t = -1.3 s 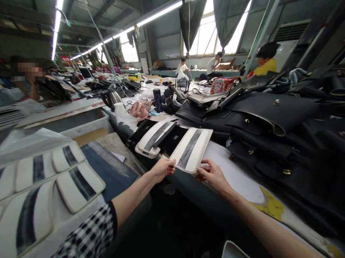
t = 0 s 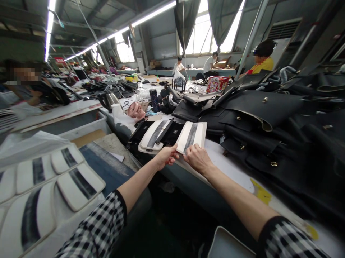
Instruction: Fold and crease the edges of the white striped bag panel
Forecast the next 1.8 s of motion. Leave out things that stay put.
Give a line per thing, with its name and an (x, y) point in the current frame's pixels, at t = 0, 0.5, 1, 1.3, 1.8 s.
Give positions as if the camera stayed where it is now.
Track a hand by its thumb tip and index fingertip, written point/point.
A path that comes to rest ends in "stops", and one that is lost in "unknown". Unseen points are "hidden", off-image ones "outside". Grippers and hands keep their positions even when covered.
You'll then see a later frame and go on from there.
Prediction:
large white striped bag panel: (192, 137) (193, 133) (204, 109) (217, 115) outside
small white striped panel with black backing: (156, 134) (156, 134) (176, 140) (178, 140) (184, 132)
left hand: (180, 144)/(179, 153) (180, 156)/(179, 155) (180, 156)/(181, 158) (178, 150)/(178, 150) (175, 142)/(166, 148)
right hand: (183, 155)/(187, 154) (188, 147)/(193, 147) (213, 104)/(218, 107) (233, 116)/(235, 118) outside

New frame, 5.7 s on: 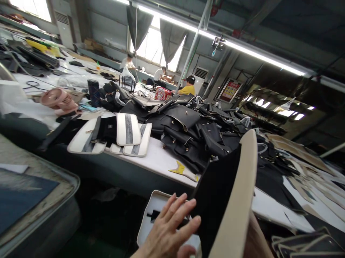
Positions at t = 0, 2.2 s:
left hand: (190, 240)/(197, 216) (185, 215)/(187, 200)

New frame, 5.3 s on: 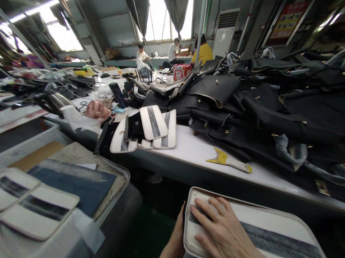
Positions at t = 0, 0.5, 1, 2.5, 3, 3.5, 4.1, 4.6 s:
large white striped bag panel: (253, 235) (254, 232) (260, 241) (245, 231) (237, 227) (230, 223) (251, 233) (246, 236)
white rimmed bag piece with slot: (252, 231) (253, 231) (258, 239) (241, 227) (235, 223) (228, 219) (247, 228) (243, 231)

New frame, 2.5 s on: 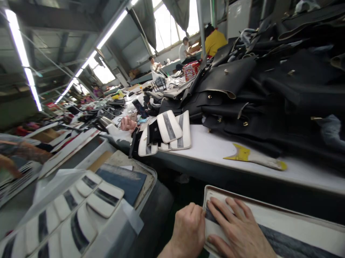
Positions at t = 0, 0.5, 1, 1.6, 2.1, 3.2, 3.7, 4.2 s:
large white striped bag panel: (270, 235) (258, 229) (248, 224) (277, 237) (269, 239) (291, 247) (300, 255) (299, 255)
white rimmed bag piece with slot: (268, 231) (257, 226) (247, 220) (275, 233) (267, 235) (290, 245) (298, 253) (298, 253)

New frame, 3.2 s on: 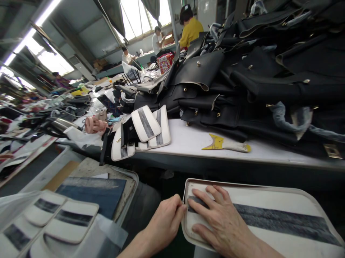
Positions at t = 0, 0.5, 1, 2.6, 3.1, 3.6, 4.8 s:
large white striped bag panel: (258, 219) (264, 223) (263, 223) hidden (237, 198) (257, 218) (245, 210)
white rimmed bag piece with slot: (257, 217) (263, 221) (262, 222) hidden (234, 196) (257, 214) (248, 209)
left hand: (186, 205)/(182, 216) (190, 208)/(187, 216) (190, 200)/(184, 206) unknown
right hand: (198, 223)/(189, 203) (193, 231)/(190, 204) (200, 228)/(192, 202) unknown

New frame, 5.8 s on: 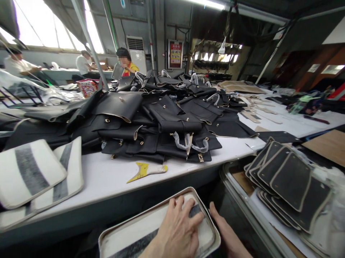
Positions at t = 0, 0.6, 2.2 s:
large white striped bag panel: (157, 235) (153, 237) (151, 238)
white rimmed bag piece with slot: (159, 232) (155, 234) (152, 235)
left hand: (200, 235)/(203, 219) (200, 241)/(207, 217) (201, 238)/(204, 210)
right hand: (208, 204)/(195, 209) (206, 216)/(200, 209) (211, 224)/(200, 213)

